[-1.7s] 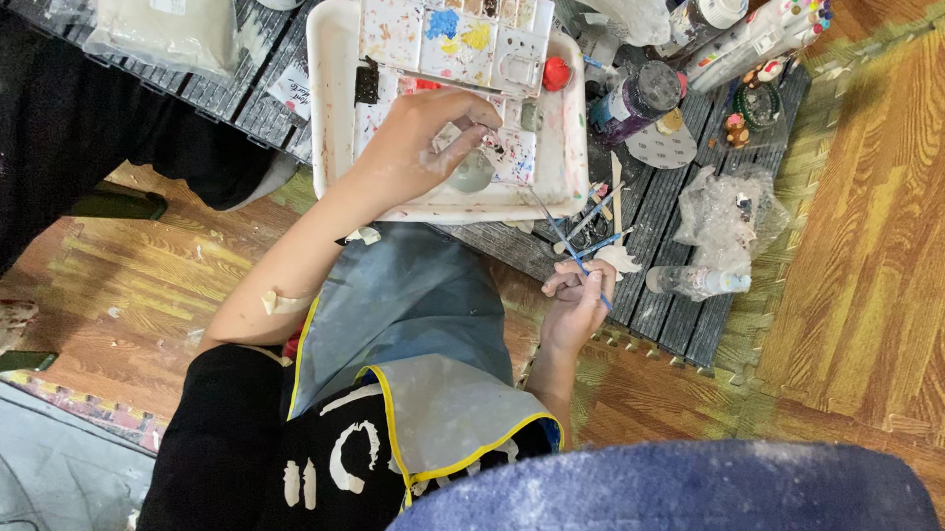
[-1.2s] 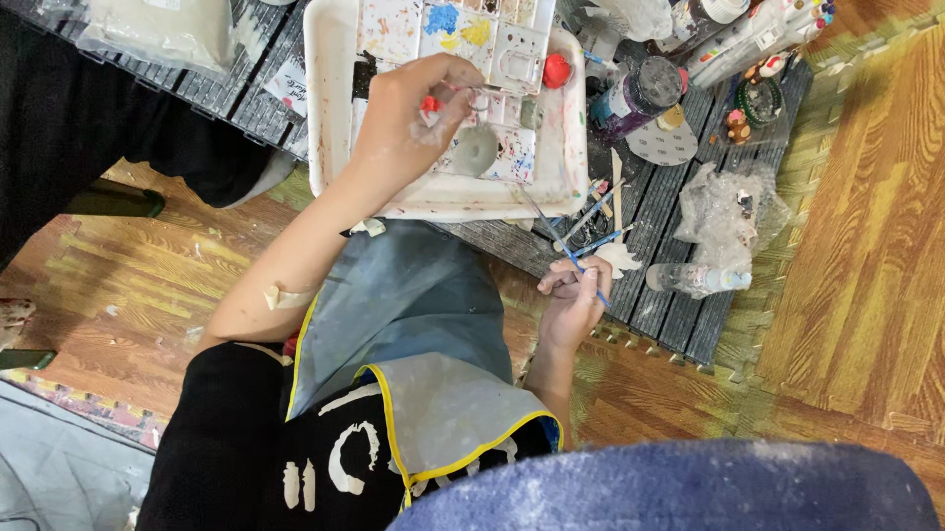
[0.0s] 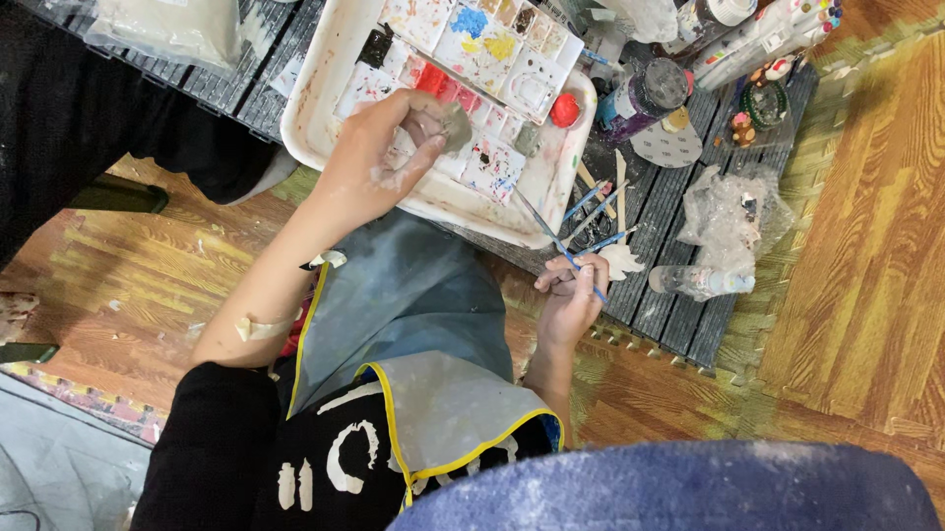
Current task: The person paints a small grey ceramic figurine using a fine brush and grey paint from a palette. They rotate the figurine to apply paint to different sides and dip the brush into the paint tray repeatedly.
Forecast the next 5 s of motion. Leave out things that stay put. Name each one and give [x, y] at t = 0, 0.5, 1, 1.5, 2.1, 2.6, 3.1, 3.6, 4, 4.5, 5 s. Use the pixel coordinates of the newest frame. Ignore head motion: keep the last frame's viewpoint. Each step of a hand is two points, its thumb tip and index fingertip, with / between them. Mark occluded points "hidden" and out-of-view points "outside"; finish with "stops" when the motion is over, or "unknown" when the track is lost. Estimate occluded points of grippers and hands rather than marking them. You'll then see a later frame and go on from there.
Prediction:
thin blue paintbrush: [561, 246] [568, 236] [573, 199] [539, 125] [540, 130] [529, 130] [520, 115] [516, 112] [596, 142] [600, 127] [609, 116]
small grey ceramic figurine: [450, 128] [444, 146] [467, 162] [479, 165] [481, 163] [479, 164] [477, 157] [473, 155] [470, 147] stops
white plastic tray with paint palette: [440, 94] [442, 94] [449, 103] [452, 103] [452, 104] [454, 106] [455, 106] [454, 109] [454, 103] [459, 106] [459, 109]
left hand: [441, 143]/[438, 116] [470, 150]/[473, 118] [479, 154]/[494, 125] [482, 161]/[504, 142] [477, 167]/[500, 139] [458, 191]/[498, 147] [450, 150]/[498, 138] [455, 146]/[497, 136] [448, 144]/[492, 137] [448, 149]/[485, 137] [441, 153]/[479, 137]
right hand: [591, 267]/[579, 261] [586, 273]/[573, 260] [538, 223]/[552, 225] [474, 176]/[515, 138] [470, 186]/[517, 151] [477, 187]/[509, 145] [477, 180]/[513, 137] [474, 178]/[506, 124] [584, 153]/[583, 140] [619, 153]/[603, 129] [635, 117]/[624, 115]

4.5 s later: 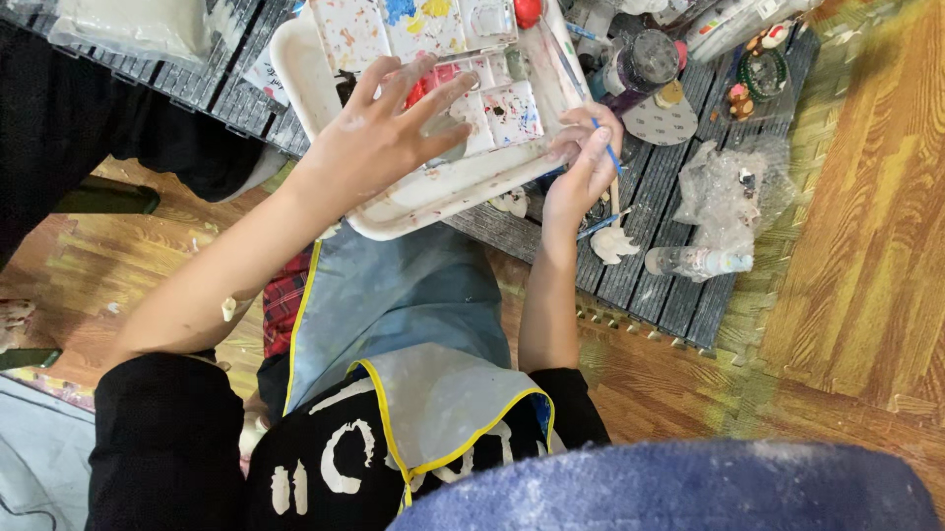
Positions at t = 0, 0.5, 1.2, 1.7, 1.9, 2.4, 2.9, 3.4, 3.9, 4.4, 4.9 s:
thin blue paintbrush: [588, 108] [597, 95] [583, 103] [505, 196] [520, 197] [527, 193] [520, 185] [549, 185] [528, 183] [547, 183] [528, 188]
small grey ceramic figurine: [446, 140] [447, 135] [417, 143] [408, 139] stops
left hand: [425, 139]/[463, 125] [418, 144]/[458, 125] [405, 130]/[458, 124] [404, 130]/[456, 121] [402, 129]/[457, 119] [405, 133]/[451, 112] [406, 136]/[452, 96] [381, 135]/[417, 91] [358, 162]/[376, 117] [355, 186]/[366, 148] [364, 194]/[375, 158]
right hand: [608, 135]/[591, 110] [624, 96]/[613, 94] [602, 98]/[589, 95] [532, 213]/[529, 195] [541, 213]/[538, 197] [557, 205]/[547, 193] [550, 192]/[541, 184] [588, 193]/[572, 189] [550, 188]/[540, 182] [581, 186]/[569, 182] [566, 186]/[549, 182]

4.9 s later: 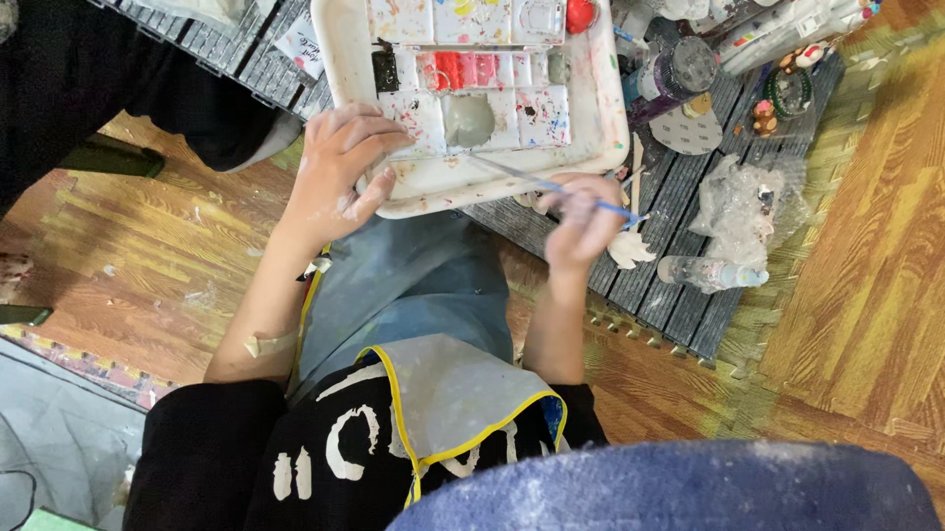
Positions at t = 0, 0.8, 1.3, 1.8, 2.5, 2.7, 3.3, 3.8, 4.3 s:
thin blue paintbrush: [554, 186] [517, 173] [537, 170] [537, 166] [581, 168] [564, 160] [571, 159] [601, 176] [580, 163]
left hand: [392, 178]/[406, 142] [400, 189]/[415, 156] [422, 208]/[434, 176] [429, 210]/[437, 179] stops
right hand: [593, 187]/[575, 182] [519, 167]/[520, 166] [543, 156]/[545, 163] [538, 162]/[547, 162] [594, 161]/[588, 156] [567, 147]/[570, 149] [575, 137]/[577, 141] [623, 156]/[617, 163] [594, 149]/[592, 149]

